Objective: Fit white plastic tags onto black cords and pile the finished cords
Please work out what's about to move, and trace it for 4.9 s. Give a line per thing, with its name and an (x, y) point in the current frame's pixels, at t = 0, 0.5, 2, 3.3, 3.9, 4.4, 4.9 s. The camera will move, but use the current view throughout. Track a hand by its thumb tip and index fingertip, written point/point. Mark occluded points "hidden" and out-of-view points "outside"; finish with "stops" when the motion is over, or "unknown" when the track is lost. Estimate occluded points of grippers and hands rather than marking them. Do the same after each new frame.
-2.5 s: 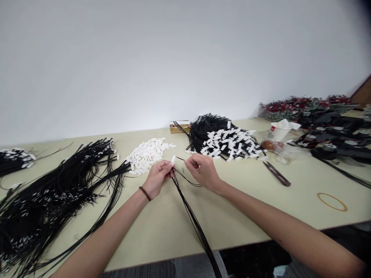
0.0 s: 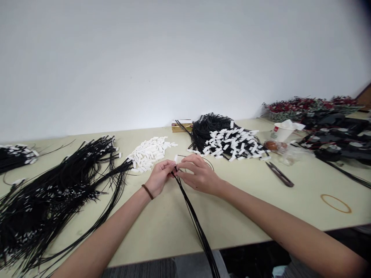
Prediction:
right hand: (183, 176)/(178, 175) (183, 175)/(179, 177) (198, 153)/(196, 155) (193, 158)/(196, 165) (197, 158)/(196, 164) (191, 164)/(192, 167) (189, 164)/(191, 170)

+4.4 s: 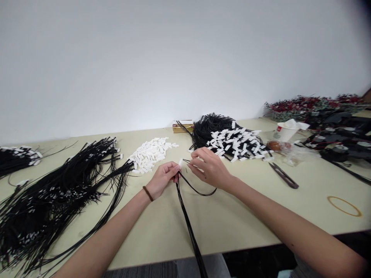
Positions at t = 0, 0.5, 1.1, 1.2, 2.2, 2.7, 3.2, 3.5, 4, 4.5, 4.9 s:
white plastic tag: (180, 163) (182, 165) (180, 162) (180, 162) (179, 161) (175, 159) (173, 158) (173, 158) (174, 158) (179, 162) (183, 165)
left hand: (182, 167)/(180, 173) (183, 168)/(181, 174) (181, 167)/(181, 172) (181, 167)/(181, 172) (180, 164)/(180, 169) (178, 163)/(177, 168) (177, 162)/(175, 167) (176, 162)/(175, 167) (177, 162)/(176, 167) (182, 166)/(179, 171) (186, 170)/(182, 176)
right hand: (192, 165)/(193, 168) (190, 165)/(192, 171) (184, 177)/(179, 177) (184, 177)/(179, 178) (189, 162)/(185, 163) (226, 128)/(224, 128) (195, 157)/(197, 163) (196, 157)/(198, 164) (195, 158)/(197, 164) (193, 161)/(194, 164) (190, 165)/(192, 171)

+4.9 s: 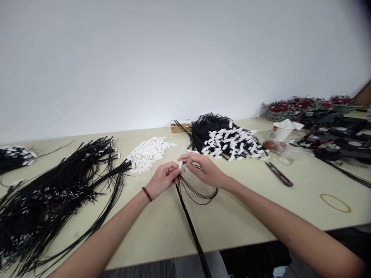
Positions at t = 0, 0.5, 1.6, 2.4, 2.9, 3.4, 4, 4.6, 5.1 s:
white plastic tag: (180, 164) (179, 163) (172, 158) (172, 158) (173, 158) (172, 158) (176, 161) (179, 165) (178, 162)
left hand: (183, 170)/(180, 175) (182, 167)/(179, 173) (175, 162)/(173, 167) (175, 163)/(173, 166) (175, 163)/(174, 167) (175, 162)/(173, 166) (177, 165)/(176, 170) (181, 170)/(179, 175) (180, 168)/(178, 173)
right hand: (187, 165)/(189, 171) (188, 161)/(186, 164) (204, 142)/(200, 147) (193, 159)/(191, 161) (192, 159)/(191, 161) (193, 159)/(191, 161) (190, 163)/(192, 164) (189, 168)/(192, 175) (186, 166)/(183, 167)

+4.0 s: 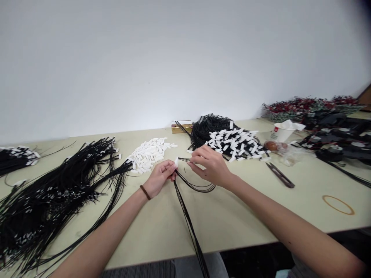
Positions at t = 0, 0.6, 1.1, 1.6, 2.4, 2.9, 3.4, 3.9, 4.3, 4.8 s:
left hand: (178, 166)/(176, 171) (181, 170)/(179, 175) (180, 168)/(178, 173) (179, 167)/(178, 171) (175, 163)/(174, 167) (175, 163)/(174, 167) (175, 163)/(173, 166) (177, 165)/(175, 169) (182, 170)/(179, 174) (183, 172)/(180, 177)
right hand: (191, 163)/(193, 165) (189, 168)/(193, 175) (187, 167)/(183, 167) (180, 177)/(175, 180) (196, 152)/(195, 156) (192, 159)/(195, 166) (192, 159)/(194, 166) (193, 159)/(193, 163) (188, 167)/(189, 171) (189, 168)/(192, 174)

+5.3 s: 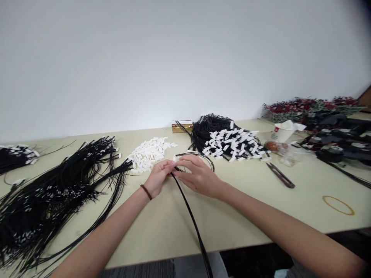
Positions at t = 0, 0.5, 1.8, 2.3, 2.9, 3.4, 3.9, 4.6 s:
right hand: (181, 175)/(175, 173) (181, 175)/(176, 176) (211, 140)/(206, 137) (188, 164)/(187, 167) (189, 164)/(188, 168) (190, 165)/(187, 169) (189, 165)/(188, 171) (188, 163)/(184, 161)

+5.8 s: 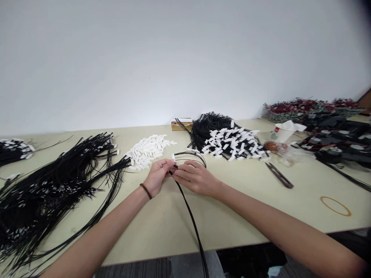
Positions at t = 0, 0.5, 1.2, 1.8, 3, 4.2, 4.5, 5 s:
right hand: (179, 178)/(176, 179) (178, 175)/(177, 176) (178, 177)/(176, 179) (210, 137)/(206, 143) (191, 162)/(193, 169) (191, 164)/(193, 170) (188, 164)/(189, 170) (186, 166)/(188, 172)

